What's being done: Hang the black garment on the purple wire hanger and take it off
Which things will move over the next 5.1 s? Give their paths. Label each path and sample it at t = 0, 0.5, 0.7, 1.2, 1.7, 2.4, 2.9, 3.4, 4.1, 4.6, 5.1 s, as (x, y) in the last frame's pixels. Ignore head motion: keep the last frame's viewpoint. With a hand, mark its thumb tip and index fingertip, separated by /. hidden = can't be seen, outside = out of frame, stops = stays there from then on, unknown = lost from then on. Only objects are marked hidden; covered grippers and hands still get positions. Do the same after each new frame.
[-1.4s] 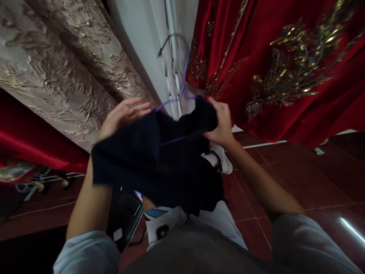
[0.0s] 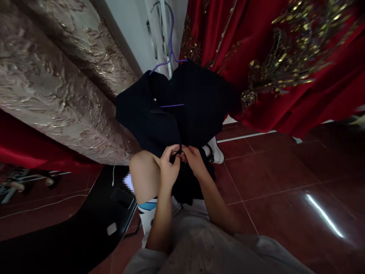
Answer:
black garment: (182, 122) (180, 121) (174, 120) (185, 127) (193, 112) (188, 164) (180, 153) (185, 140) (185, 136) (186, 135) (189, 122)
left hand: (179, 155)/(180, 147) (179, 151)/(179, 144) (185, 148)/(183, 143) (180, 85)/(181, 89) (156, 103)/(156, 101) (173, 119)/(182, 123) (162, 143)/(168, 143) (134, 122)/(133, 127) (143, 84)/(143, 88) (149, 76)/(150, 78) (131, 93)/(134, 97)
right hand: (180, 145)/(183, 155) (181, 139)/(182, 146) (185, 92)/(184, 100) (183, 88)/(184, 101) (175, 124)/(179, 132) (176, 131)/(178, 135) (177, 102)/(174, 101) (207, 99)/(213, 104) (225, 98)/(239, 69) unknown

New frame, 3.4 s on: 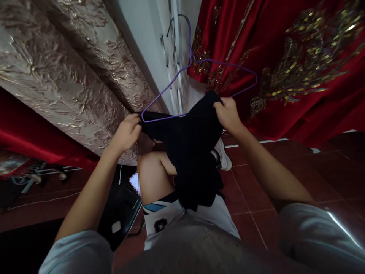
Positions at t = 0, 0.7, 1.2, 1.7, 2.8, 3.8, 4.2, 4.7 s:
black garment: (191, 145) (191, 140) (193, 139) (196, 127) (172, 165) (191, 127) (192, 127) (191, 124)
purple wire hanger: (193, 65) (178, 71) (179, 71) (184, 69) (144, 107) (170, 72) stops
left hand: (144, 125)/(142, 130) (154, 91)/(154, 94) (160, 83)/(161, 84) (143, 98)/(145, 102) (154, 118)/(162, 111) (169, 136)/(172, 123) (185, 146)/(179, 150) (193, 152)/(187, 152)
right hand: (215, 105)/(220, 111) (233, 105)/(249, 77) unknown

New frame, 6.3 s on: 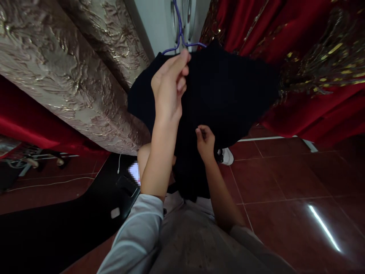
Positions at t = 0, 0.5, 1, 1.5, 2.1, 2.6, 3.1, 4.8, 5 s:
black garment: (200, 110) (194, 124) (199, 123) (191, 126) (185, 159) (193, 167) (193, 142) (200, 113) (206, 106)
purple wire hanger: (181, 46) (181, 46) (181, 46) (181, 46) (181, 46) (181, 46) (181, 46) (181, 46) (173, 26)
left hand: (181, 53)/(187, 64) (195, 83)/(190, 94) (192, 116)/(193, 119) (158, 80)/(146, 82) (130, 113)/(135, 120) (178, 145)/(186, 141) (161, 146)/(160, 145) (146, 75)/(143, 82) (154, 63)/(147, 69)
right hand: (198, 130)/(197, 130) (194, 83)/(190, 78) (240, 40)/(234, 49) (257, 88)/(252, 96) (181, 133)/(180, 127) (172, 142)/(180, 144) (205, 86)/(200, 92) (286, 48)/(245, 53) (295, 23)/(257, 26)

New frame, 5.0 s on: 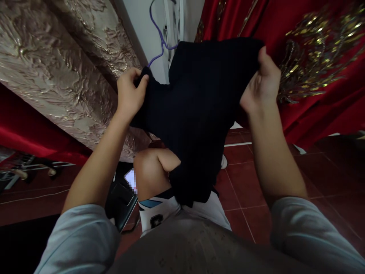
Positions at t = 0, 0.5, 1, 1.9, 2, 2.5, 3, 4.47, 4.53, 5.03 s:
black garment: (197, 114) (169, 154) (171, 149) (189, 119) (188, 124) (186, 120) (185, 122) (206, 112) (214, 109) (210, 117)
purple wire hanger: (165, 50) (131, 119) (181, 88) (188, 64) stops
left hand: (150, 77)/(144, 82) (148, 102)/(145, 107) unknown
right hand: (261, 50)/(235, 49) (187, 124)/(184, 102) (207, 120)/(213, 99) (190, 135)/(196, 133) (187, 145)/(191, 145) (188, 150)/(189, 156) (187, 151)/(187, 156) (181, 127)/(185, 133) (191, 127)/(193, 133) (199, 136)/(197, 143)

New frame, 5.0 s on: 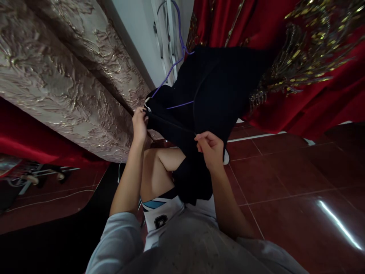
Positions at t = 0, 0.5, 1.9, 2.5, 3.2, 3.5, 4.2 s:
black garment: (208, 114) (207, 118) (195, 136) (194, 164) (189, 173) (190, 171) (189, 167)
left hand: (146, 112)/(148, 114) (164, 121)/(165, 125) (184, 145)/(185, 140) (172, 145)/(173, 146) (169, 156)/(165, 160) (166, 157)/(163, 157) (173, 153)/(174, 153)
right hand: (197, 135)/(196, 142) (181, 141)/(182, 148) (197, 140)/(198, 147) (199, 144)/(200, 147) (180, 136)/(178, 147) (181, 153)/(177, 162) (178, 143)/(178, 147)

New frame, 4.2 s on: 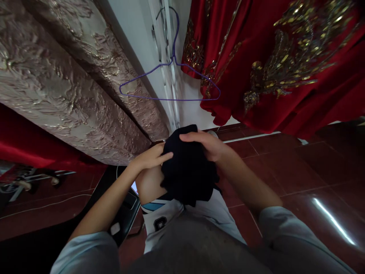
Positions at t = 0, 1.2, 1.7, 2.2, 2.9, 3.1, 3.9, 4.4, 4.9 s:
black garment: (188, 167) (191, 137) (198, 124) (193, 121) (178, 162) (171, 159) (186, 127) (187, 120) (186, 122)
purple wire hanger: (173, 65) (175, 63) (173, 58) (175, 63) (131, 95) (139, 130) (164, 63) stops
left hand: (172, 154)/(173, 154) (141, 97)/(149, 87) (144, 81)/(139, 76) (145, 82)/(147, 88) (143, 101)/(155, 97) (146, 141)/(158, 133) (165, 132)/(163, 132) (181, 146)/(174, 143) (168, 149)/(164, 147)
right hand: (177, 144)/(177, 148) (226, 99)/(233, 82) unknown

